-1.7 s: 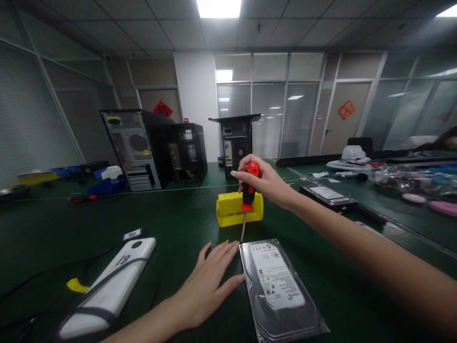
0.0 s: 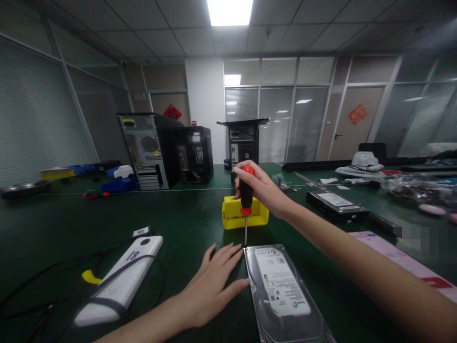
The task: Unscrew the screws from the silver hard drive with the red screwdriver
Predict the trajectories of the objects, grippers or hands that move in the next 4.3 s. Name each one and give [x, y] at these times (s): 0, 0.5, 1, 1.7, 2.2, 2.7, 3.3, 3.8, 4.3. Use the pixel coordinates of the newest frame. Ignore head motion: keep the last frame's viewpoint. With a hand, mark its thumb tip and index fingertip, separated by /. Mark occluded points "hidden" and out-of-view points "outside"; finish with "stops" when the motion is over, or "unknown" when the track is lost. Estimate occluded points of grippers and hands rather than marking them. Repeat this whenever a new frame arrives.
red and black screwdriver: [246, 204] [246, 204] [253, 201] [251, 203] [248, 202] [247, 203] [254, 205] [256, 204] [261, 210]
right hand: [239, 172]/[236, 173] [239, 173]/[241, 171] [238, 178]/[243, 171] [236, 183]/[241, 172] [243, 173]/[240, 174] [236, 176]/[244, 179] [255, 178]/[244, 168] [246, 181]/[253, 180] [262, 188]/[258, 186]

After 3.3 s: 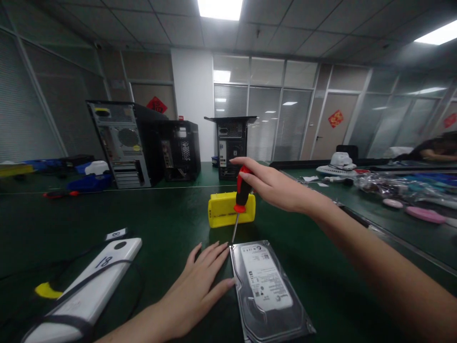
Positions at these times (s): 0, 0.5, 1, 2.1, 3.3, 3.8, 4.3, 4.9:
red and black screwdriver: [241, 202] [242, 201] [247, 207] [248, 206] [246, 204] [244, 203] [242, 203] [232, 200]
right hand: [242, 174]/[231, 164] [233, 177]/[240, 176] [249, 184]/[245, 182] [251, 174]/[249, 173] [253, 177]/[245, 155] [248, 178]/[244, 165] [241, 177]/[245, 168] [223, 169]/[229, 168]

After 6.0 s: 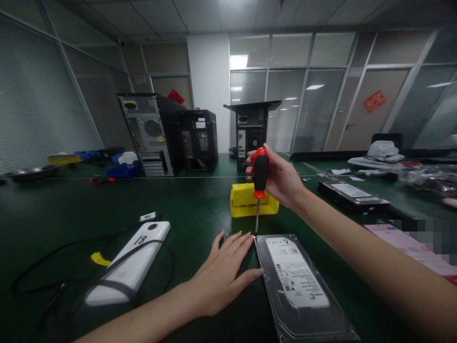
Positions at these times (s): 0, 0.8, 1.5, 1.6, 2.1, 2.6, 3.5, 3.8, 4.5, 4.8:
right hand: [266, 146]/[255, 155] [261, 151]/[256, 160] [270, 147]/[251, 156] [270, 147]/[252, 155] [262, 153]/[251, 160] [255, 159]/[254, 159] [258, 157]/[247, 161] [262, 158]/[252, 151] [265, 155]/[261, 166] [266, 154]/[254, 163]

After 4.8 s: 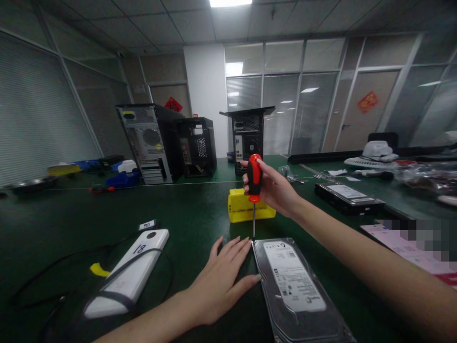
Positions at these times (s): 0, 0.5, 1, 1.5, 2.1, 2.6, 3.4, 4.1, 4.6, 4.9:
red and black screwdriver: [255, 192] [256, 194] [256, 193] [256, 193] [257, 194] [261, 194] [261, 195] [269, 178] [292, 178] [294, 180]
right hand: [259, 161]/[248, 170] [257, 162]/[252, 172] [253, 165]/[251, 170] [256, 163]/[252, 172] [269, 155]/[252, 173] [260, 161]/[255, 173] [271, 155]/[257, 170] [282, 137]/[267, 152] [302, 137]/[285, 153] [304, 138]/[289, 155]

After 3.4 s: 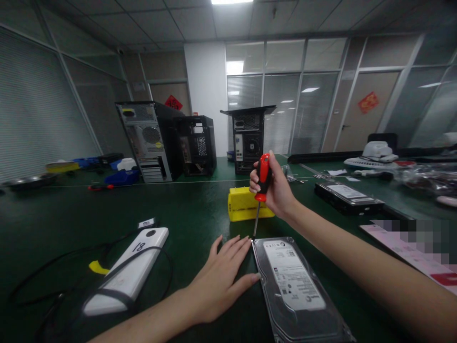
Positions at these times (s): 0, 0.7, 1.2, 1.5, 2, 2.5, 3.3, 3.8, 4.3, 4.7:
red and black screwdriver: [261, 193] [270, 177] [293, 177] [295, 180] [290, 184] [287, 187] [283, 192] [283, 192] [288, 191] [283, 192]
left hand: [262, 278]/[256, 242] [250, 240]/[254, 234] [258, 240]/[261, 243] [255, 240]/[258, 243] [257, 239]/[255, 238] [260, 239]/[249, 244] [255, 241]/[250, 246] [258, 238]/[252, 243] [246, 257]/[252, 254] [249, 241]/[253, 242]
right hand: [273, 154]/[258, 169] [283, 136]/[268, 151] [304, 136]/[287, 152] [306, 137]/[290, 154] [294, 144]/[281, 159] [287, 148]/[277, 163] [279, 154]/[270, 167] [279, 154]/[271, 168] [287, 151]/[277, 166] [280, 153]/[270, 167]

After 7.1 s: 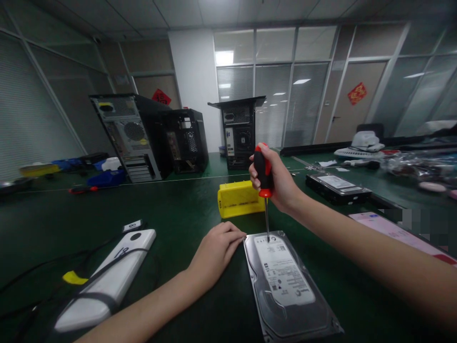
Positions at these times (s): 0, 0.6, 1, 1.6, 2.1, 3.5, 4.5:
red and black screwdriver: [265, 188] [252, 184] [250, 186] [249, 187] [250, 188] [242, 187] [242, 187]
right hand: [265, 143]/[254, 159] [266, 139]/[248, 159] [261, 140]/[244, 159] [259, 144]/[243, 162] [259, 147]/[243, 163] [247, 153]/[230, 155] [245, 155]/[232, 157]

